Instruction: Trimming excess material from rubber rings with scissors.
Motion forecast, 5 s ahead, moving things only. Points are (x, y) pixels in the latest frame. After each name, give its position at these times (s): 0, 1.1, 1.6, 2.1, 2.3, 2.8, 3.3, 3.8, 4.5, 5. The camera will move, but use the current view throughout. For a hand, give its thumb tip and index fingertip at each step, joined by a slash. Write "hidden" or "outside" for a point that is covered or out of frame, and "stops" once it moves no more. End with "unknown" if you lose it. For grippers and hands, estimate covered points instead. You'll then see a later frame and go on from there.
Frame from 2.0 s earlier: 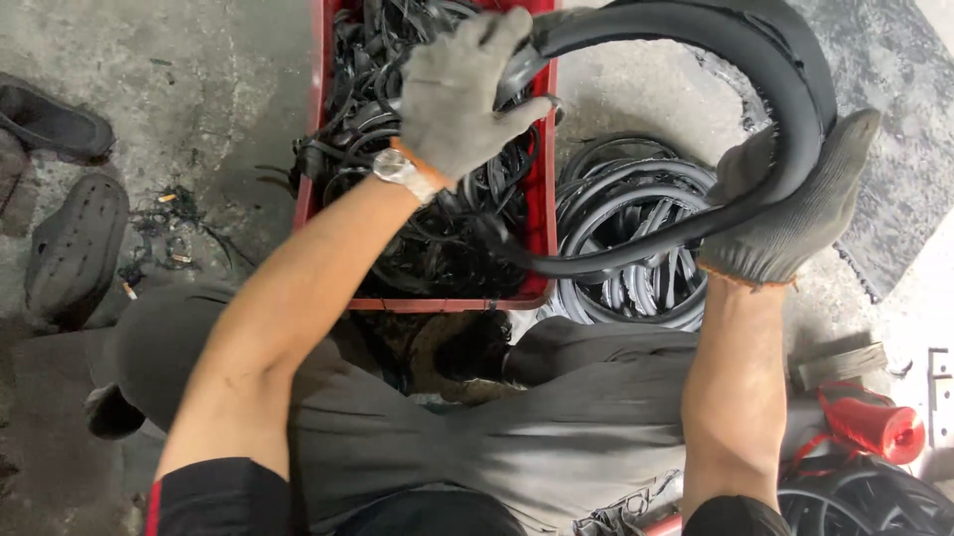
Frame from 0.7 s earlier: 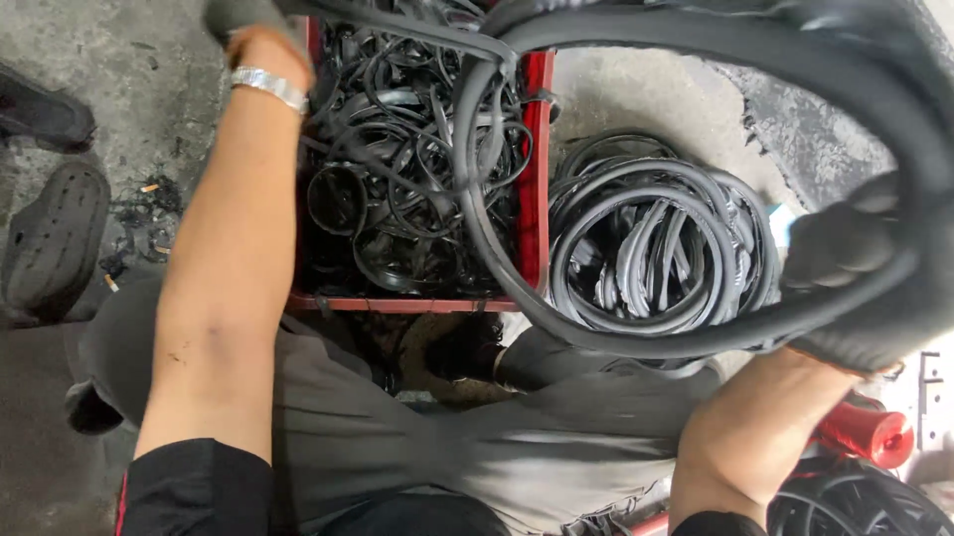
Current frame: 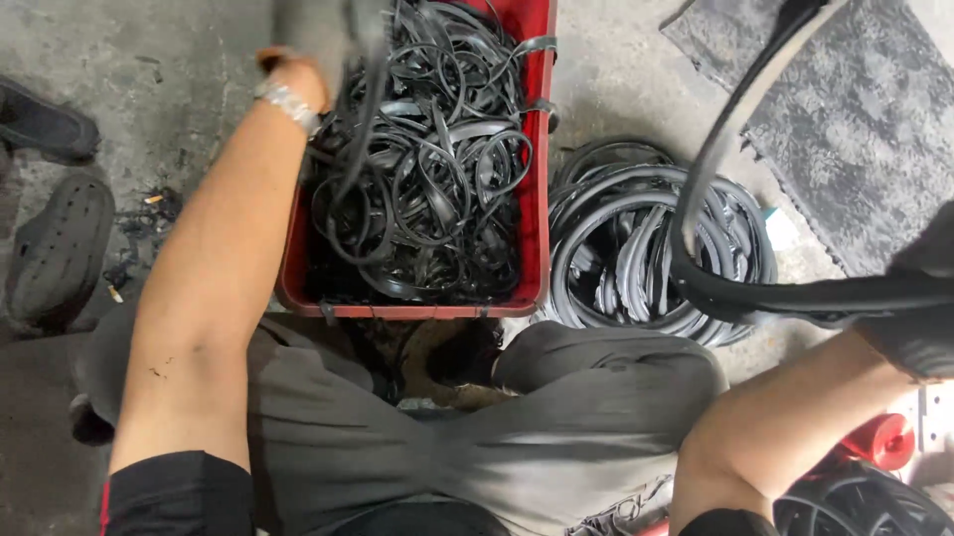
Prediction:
black rubber ring: (812, 164) (545, 127) (535, 102) (553, 111) (549, 105) (548, 113) (655, 127) (606, 143) (497, 141) (593, 181)
left hand: (368, 95)/(344, 62) (584, 194)/(514, 174) (580, 218)/(622, 196) (567, 226)/(570, 225) (583, 212)/(619, 183) (328, 25)/(339, 28) (326, 129)/(319, 127) (465, 34)/(437, 72) (582, 155)/(532, 173) (240, 100)/(226, 92)
right hand: outside (589, 175)/(563, 168) (581, 193)/(565, 168) (594, 174)/(570, 148) (586, 182)/(560, 167) (710, 115)/(659, 140) (884, 166)/(799, 210) (808, 193)/(728, 205) (538, 208)/(538, 186) (710, 206)/(683, 191)

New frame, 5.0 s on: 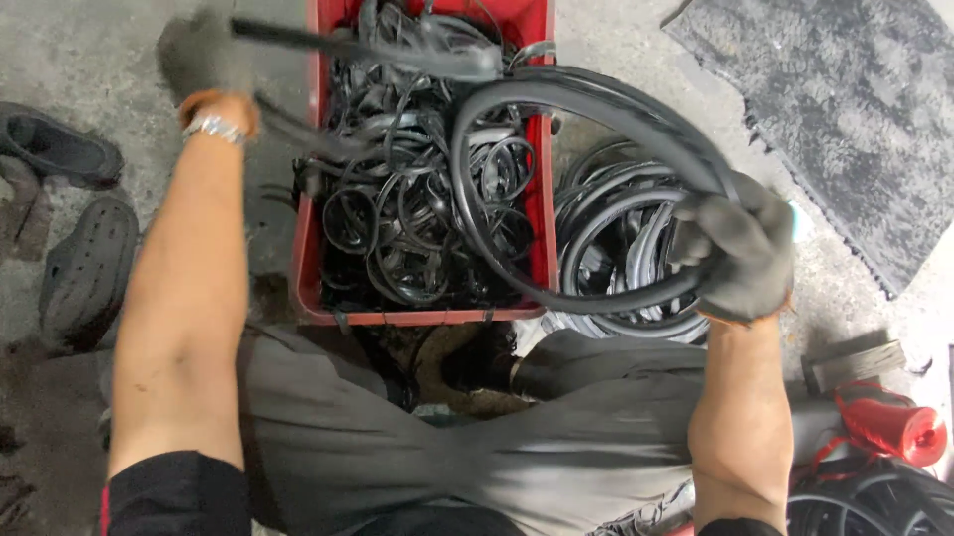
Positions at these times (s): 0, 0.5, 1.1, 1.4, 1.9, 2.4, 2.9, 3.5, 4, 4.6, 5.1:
black rubber ring: (596, 186) (741, 163) (671, 140) (548, 162) (538, 156) (534, 163) (630, 162) (567, 138) (533, 201) (538, 190) (514, 177)
thin black rubber strip: (335, 48) (415, 90) hidden hidden hidden hidden hidden hidden hidden hidden hidden
left hand: (254, 112)/(241, 105) (304, 60)/(290, 73) (488, 45)/(484, 61) (521, 81)/(511, 80) (537, 52)/(513, 49) (545, 37)/(522, 59) (371, 72)/(354, 77) (556, 110)/(559, 84) (580, 145)/(610, 172) (533, 138)/(575, 163) (475, 123)/(530, 121)
right hand: (715, 209)/(689, 193) (945, 277)/(917, 301) (839, 244)/(796, 197) (617, 233)/(638, 218) (563, 171)/(567, 181) (569, 170)/(573, 184) (764, 234)/(727, 230) (641, 212)/(624, 207) (696, 468)/(695, 458) (626, 406)/(633, 410) (725, 425)/(717, 412)

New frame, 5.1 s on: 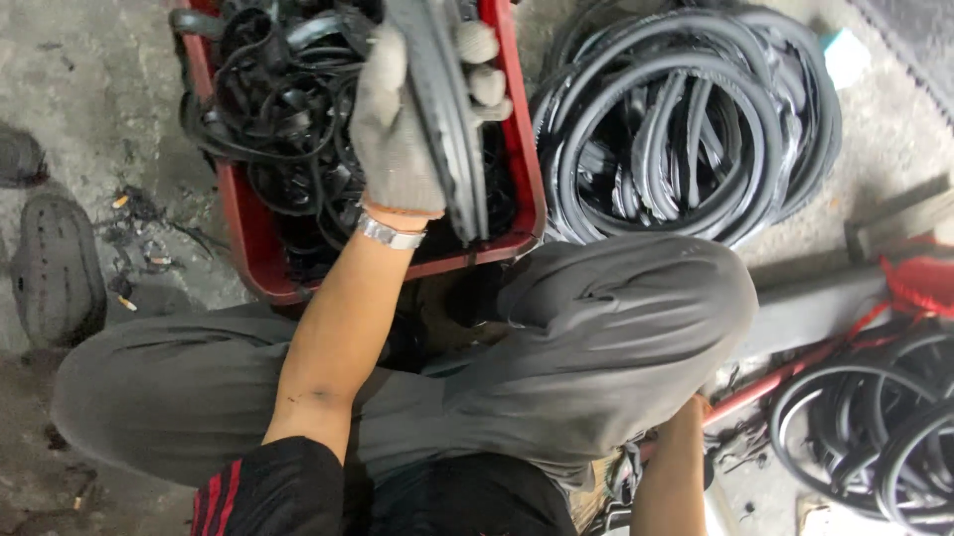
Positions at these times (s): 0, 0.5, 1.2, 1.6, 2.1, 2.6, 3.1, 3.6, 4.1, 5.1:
black rubber ring: (440, 104) (381, 93) (462, 106) (483, 132) (492, 143) (523, 141) (520, 139) (511, 139) (525, 136) (547, 129)
green-handled scissors: hidden (820, 335) (575, 261) (564, 280) (563, 280) (568, 269) (568, 273) (572, 261) (575, 257) (577, 241)
left hand: (362, 30)/(446, 10) (272, 7)/(393, 34) (388, 68)/(486, 37) (407, 78)/(497, 64) (417, 86)/(486, 64) (501, 120)/(522, 113) (485, 126)/(517, 108) (463, 102)/(533, 101) (481, 112)/(527, 97) (504, 124)/(531, 96)
right hand: (719, 321)/(712, 306) (780, 325)/(807, 310) (567, 292)/(593, 260) (552, 314)/(591, 280) (549, 309)/(591, 275) (552, 299)/(599, 267) (556, 300)/(599, 267) (554, 290)/(605, 256) (556, 282)/(607, 255) (558, 274)/(608, 239)

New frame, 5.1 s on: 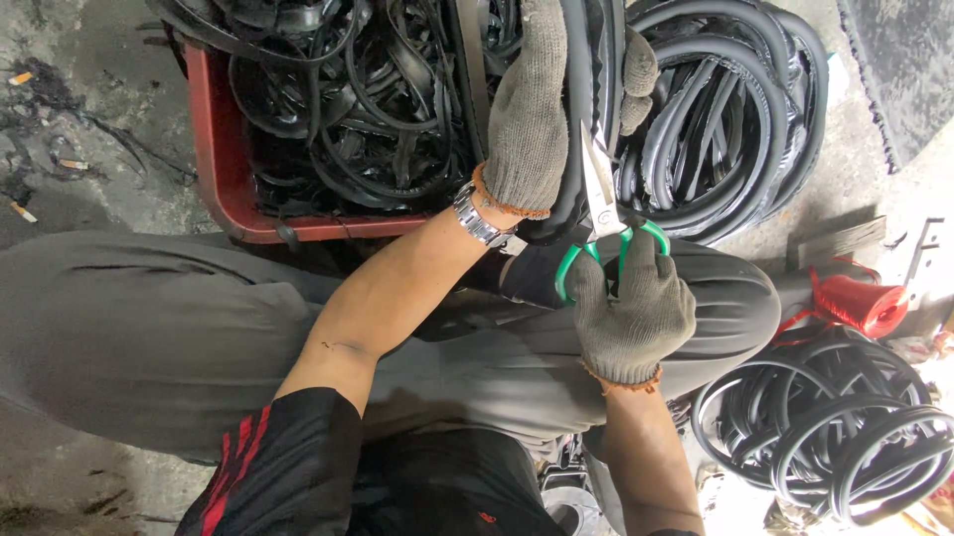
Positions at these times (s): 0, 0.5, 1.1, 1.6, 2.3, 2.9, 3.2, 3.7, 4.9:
black rubber ring: (578, 89) (578, 84) (585, 88) (586, 86) (597, 82) (599, 83) (579, 79) (662, 66) (593, 85)
green-handled scissors: (605, 222) (609, 219) (616, 224) (618, 218) (626, 222) (635, 205) (629, 210) (648, 242) (595, 234)
left hand: (533, 74)/(568, 47) (541, 47)/(613, 41) (546, 50)/(634, 49) (551, 43)/(637, 30) (560, 54)/(650, 38) (569, 63)/(640, 74) (550, 34)/(601, 48) (658, 52)/(688, 10) (578, 34)/(628, 43)
right hand: (577, 252)/(638, 225) (585, 250)/(645, 225) (595, 257)/(648, 229) (593, 253)/(648, 227) (596, 253)/(651, 220) (604, 240)/(669, 212) (608, 245)/(658, 212) (610, 267)/(662, 240) (569, 264)/(620, 238)

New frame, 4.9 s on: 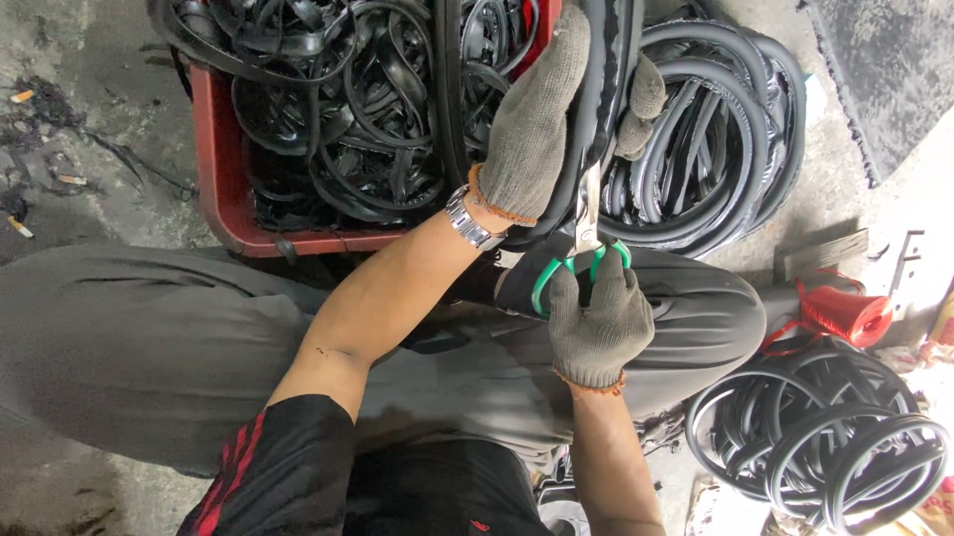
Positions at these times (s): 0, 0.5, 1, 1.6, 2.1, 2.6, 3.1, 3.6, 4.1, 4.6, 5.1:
black rubber ring: (581, 97) (581, 96) (586, 95) (593, 94) (595, 91) (594, 89) (598, 87) (596, 82) (596, 73) (636, 58) (603, 73)
green-handled scissors: (586, 241) (588, 227) (599, 212) (603, 219) (613, 198) (624, 198) (628, 195) (630, 184) (637, 192) (637, 217) (596, 216)
left hand: (567, 47)/(615, 57) (562, 47)/(635, 79) (565, 47)/(635, 76) (577, 60)/(636, 73) (581, 63)/(616, 87) (583, 61)/(636, 43) (587, 69)/(641, 48) (584, 56)/(645, 36) outside outside (591, 16)/(624, 9)
right hand: (561, 271)/(610, 246) (562, 256)/(612, 234) (573, 245)/(622, 222) (574, 252)/(626, 227) (581, 232)/(639, 209) (600, 232)/(645, 210) (602, 230)/(656, 206) (602, 219)/(662, 193) (612, 229)/(657, 209) (611, 243)/(656, 221) (570, 240)/(617, 224)

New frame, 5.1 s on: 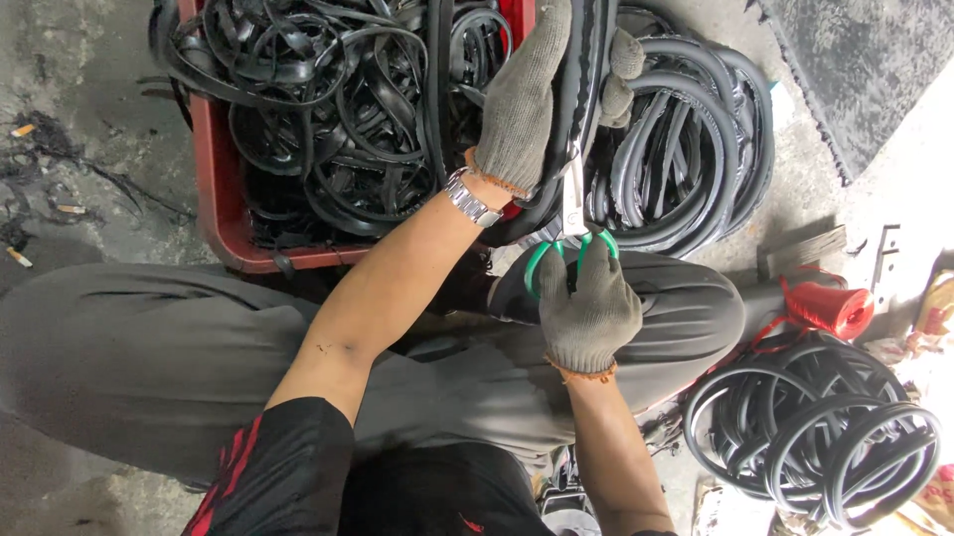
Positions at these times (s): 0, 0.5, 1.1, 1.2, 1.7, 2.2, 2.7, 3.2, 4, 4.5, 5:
black rubber ring: (566, 89) (560, 91) (562, 95) (566, 97) (557, 104) (555, 109) (560, 107) (568, 106) stops
green-handled scissors: (572, 223) (568, 221) (573, 223) (577, 223) (566, 215) (568, 213) (579, 220) (586, 211) (593, 214) (595, 198) (592, 187)
left hand: (549, 39)/(581, 31) (539, 34)/(600, 58) (544, 47)/(592, 51) (546, 56)/(586, 50) (541, 52)/(581, 48) (532, 52)/(587, 58) (541, 50)/(595, 65) (553, 58)/(610, 71) (559, 59)/(614, 66) (558, 57)/(611, 60) (556, 72)/(583, 50)
right hand: (550, 248)/(593, 229) (545, 248)/(590, 231) (550, 251)/(592, 223) (553, 249)/(593, 220) (542, 242)/(590, 220) (540, 239)/(591, 218) (559, 244)/(600, 217) (562, 240)/(609, 218) (568, 243)/(610, 224) (566, 228)/(610, 213) (564, 219)/(610, 216)

